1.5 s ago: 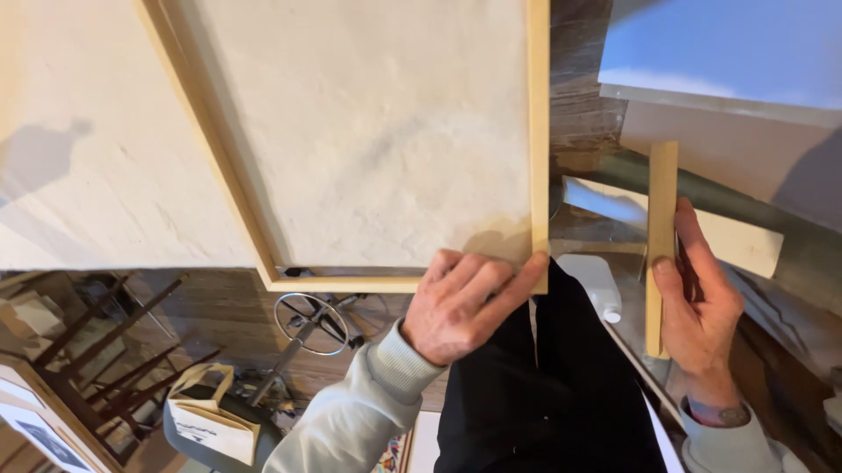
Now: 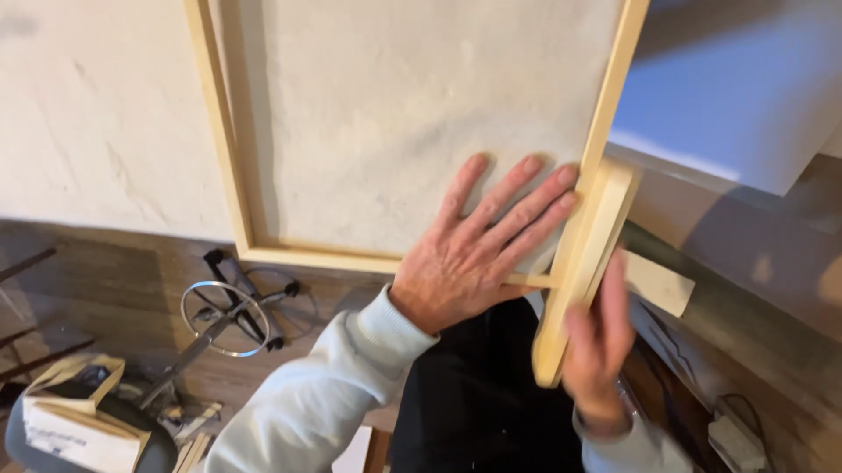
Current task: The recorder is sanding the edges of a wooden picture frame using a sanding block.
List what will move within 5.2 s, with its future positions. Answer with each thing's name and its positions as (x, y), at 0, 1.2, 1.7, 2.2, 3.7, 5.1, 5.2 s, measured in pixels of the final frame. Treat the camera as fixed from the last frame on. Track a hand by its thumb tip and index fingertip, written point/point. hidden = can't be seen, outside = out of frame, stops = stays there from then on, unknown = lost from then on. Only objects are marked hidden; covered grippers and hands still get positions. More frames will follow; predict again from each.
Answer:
light wooden picture frame: (408, 79) (401, 96) (411, 86) (424, 46) (401, 101) (410, 113) (414, 114)
long wooden sanding block: (584, 273) (577, 287) (578, 304) (611, 224) outside outside outside
left hand: (551, 309)/(573, 185) (542, 304)/(568, 187) (545, 300)/(569, 190) (552, 304)/(584, 186) (536, 276)/(571, 224) (548, 286)/(582, 211) (546, 270)/(583, 205)
right hand: (585, 276)/(624, 218) (582, 294)/(617, 234) (582, 297)/(615, 232) (611, 242)/(650, 180) outside outside outside

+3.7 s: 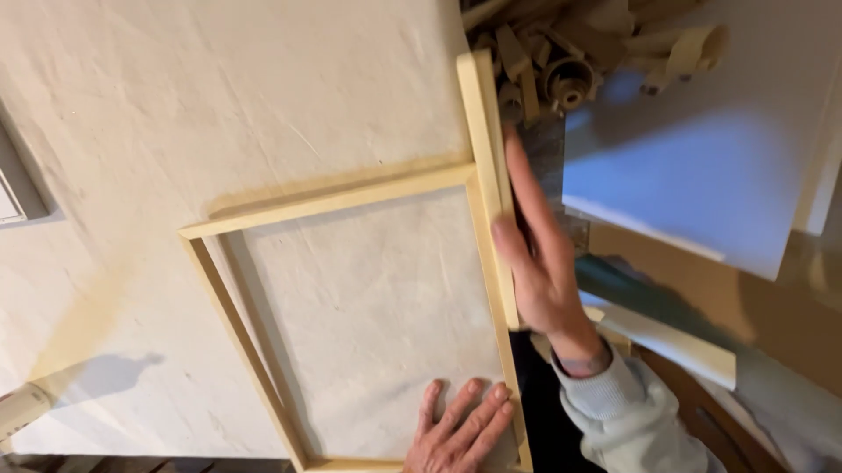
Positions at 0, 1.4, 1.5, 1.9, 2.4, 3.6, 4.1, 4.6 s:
light wooden picture frame: (375, 328) (383, 332) (386, 332) (383, 334) (345, 354) (343, 363) (390, 344) (398, 312)
long wooden sanding block: (492, 191) (503, 211) (507, 298) (517, 317) (494, 248) (510, 309) (516, 278) (515, 153)
left hand: (488, 444)/(504, 403) (491, 459)/(502, 403) (489, 446)/(502, 398) (489, 438)/(505, 404) (482, 442)/(488, 415) (480, 453)/(487, 427) (498, 449)/(512, 406) (502, 447)/(513, 387)
right hand: (500, 238)/(517, 164) (507, 249)/(527, 185) (511, 295)/(528, 233) (517, 325)/(531, 265) (507, 301)/(514, 245) (518, 339)/(520, 282) (514, 267)/(528, 197) (518, 195)/(541, 128)

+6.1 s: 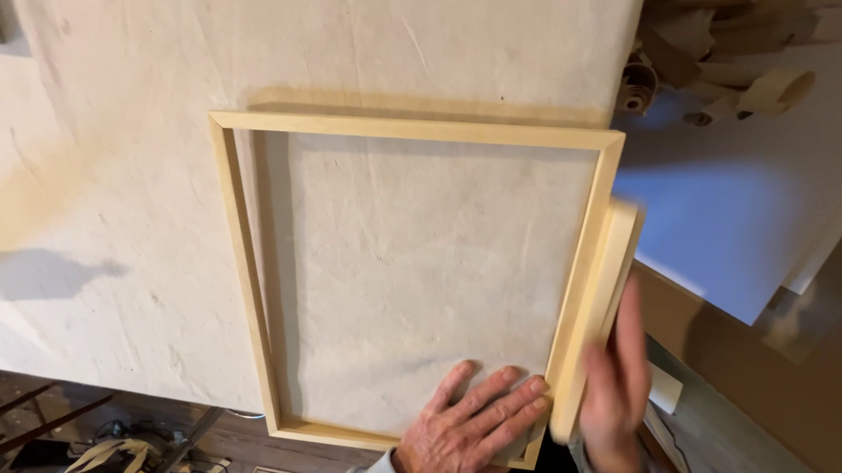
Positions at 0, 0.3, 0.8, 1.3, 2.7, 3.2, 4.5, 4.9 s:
light wooden picture frame: (410, 292) (402, 290) (399, 280) (386, 285) (398, 271) (406, 263) (412, 293) (406, 304)
long wooden sanding block: (596, 319) (636, 141) (632, 146) (647, 108) (609, 261) (579, 324) (542, 421) (554, 401)
left hand: (504, 456)/(538, 397) (505, 459)/(533, 395) (507, 458)/(531, 394) (501, 445)/(511, 395) (516, 469)/(527, 390) (523, 465)/(529, 383) (512, 444)/(526, 369) (511, 448)/(525, 371)
right hand: (596, 319)/(630, 252) (633, 171)/(683, 88) (623, 203)/(670, 128) (617, 182)/(676, 106) (593, 304)/(636, 247) (572, 360)/(613, 322) (541, 419)/(571, 374) (545, 420)/(579, 375)

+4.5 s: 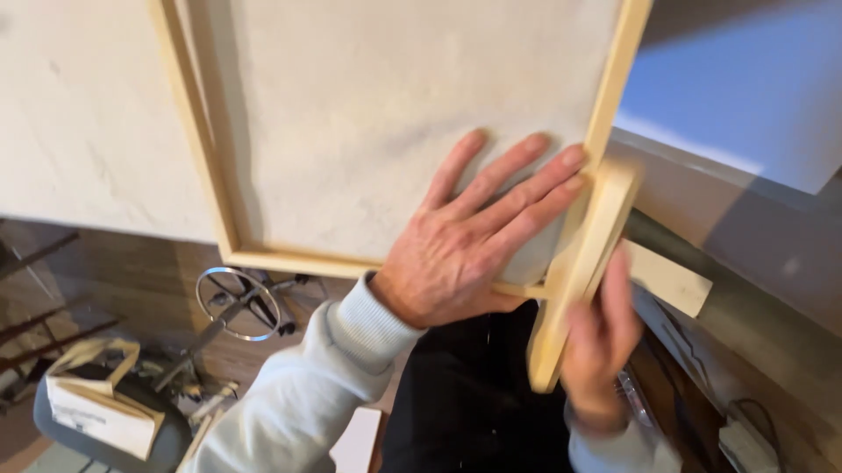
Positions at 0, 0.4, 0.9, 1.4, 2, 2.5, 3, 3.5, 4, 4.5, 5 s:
light wooden picture frame: (401, 79) (393, 107) (383, 122) (384, 53) (391, 56) (404, 35) (408, 47) (401, 64) (400, 70) (401, 80) (399, 67)
long wooden sanding block: (583, 276) (599, 247) (622, 174) (671, 89) (682, 64) outside outside outside outside outside outside
left hand: (545, 302)/(573, 170) (543, 311)/(571, 175) (535, 314)/(575, 180) (523, 317)/(593, 173) (538, 325)/(595, 188) (548, 329)/(595, 186) (538, 323)/(592, 179) (545, 315)/(590, 185) (540, 308)/(587, 180) (537, 297)/(584, 189) (540, 286)/(591, 176)
right hand: (582, 271)/(622, 209) (589, 269)/(634, 208) (594, 246)/(651, 181) (654, 140)/(721, 35) (679, 89)/outside outside outside outside outside outside outside

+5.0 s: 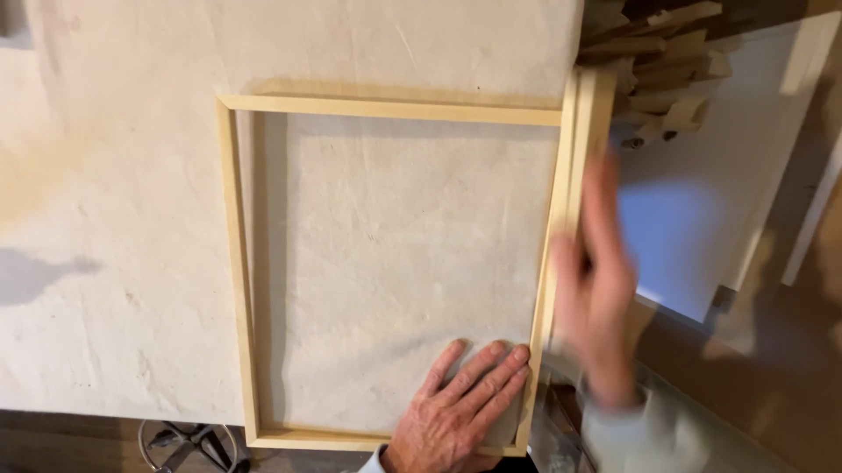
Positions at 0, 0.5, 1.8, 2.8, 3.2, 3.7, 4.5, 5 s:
light wooden picture frame: (392, 276) (390, 282) (384, 290) (373, 354) (382, 353) (387, 333) (382, 314) (384, 283)
long wooden sanding block: (575, 204) (565, 259) (542, 265) (521, 351) (542, 288) (558, 265) (547, 248) (545, 361)
left hand: (496, 436)/(522, 361) (491, 451)/(518, 366) (492, 448)/(509, 357) (488, 440)/(501, 358) (479, 445)/(504, 359) (486, 460)/(508, 361) stops
right hand: (564, 232)/(596, 173) (553, 273)/(581, 214) (538, 303)/(565, 258) (513, 379)/(530, 348) (542, 306)/(553, 269) (578, 253)/(571, 232) (556, 248)/(569, 223) (547, 386)/(574, 333)

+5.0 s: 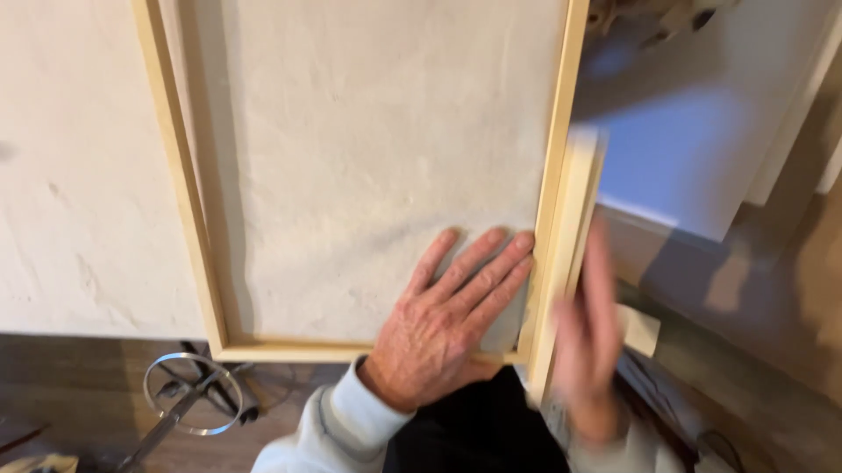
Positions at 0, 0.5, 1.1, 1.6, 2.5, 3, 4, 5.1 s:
light wooden picture frame: (364, 151) (366, 156) (374, 144) (392, 181) (386, 157) (613, 64) (613, 64) (510, 75)
long wooden sanding block: (563, 263) (579, 64) outside (592, 321) (596, 346) (613, 361) (623, 366) (544, 183)
left hand: (501, 371)/(527, 259) (515, 378)/(526, 266) (505, 377)/(527, 260) (516, 347)/(510, 246) (514, 362)/(541, 328) outside (581, 405)/(533, 314) (525, 351)/(520, 251)
right hand: (566, 290)/(597, 228) (566, 109)/(585, 30) (616, 74)/(633, 0) (593, 319)/(611, 284) (613, 381)/(626, 351) (611, 369)/(626, 340) (621, 367)/(638, 332) (546, 247)/(575, 187)

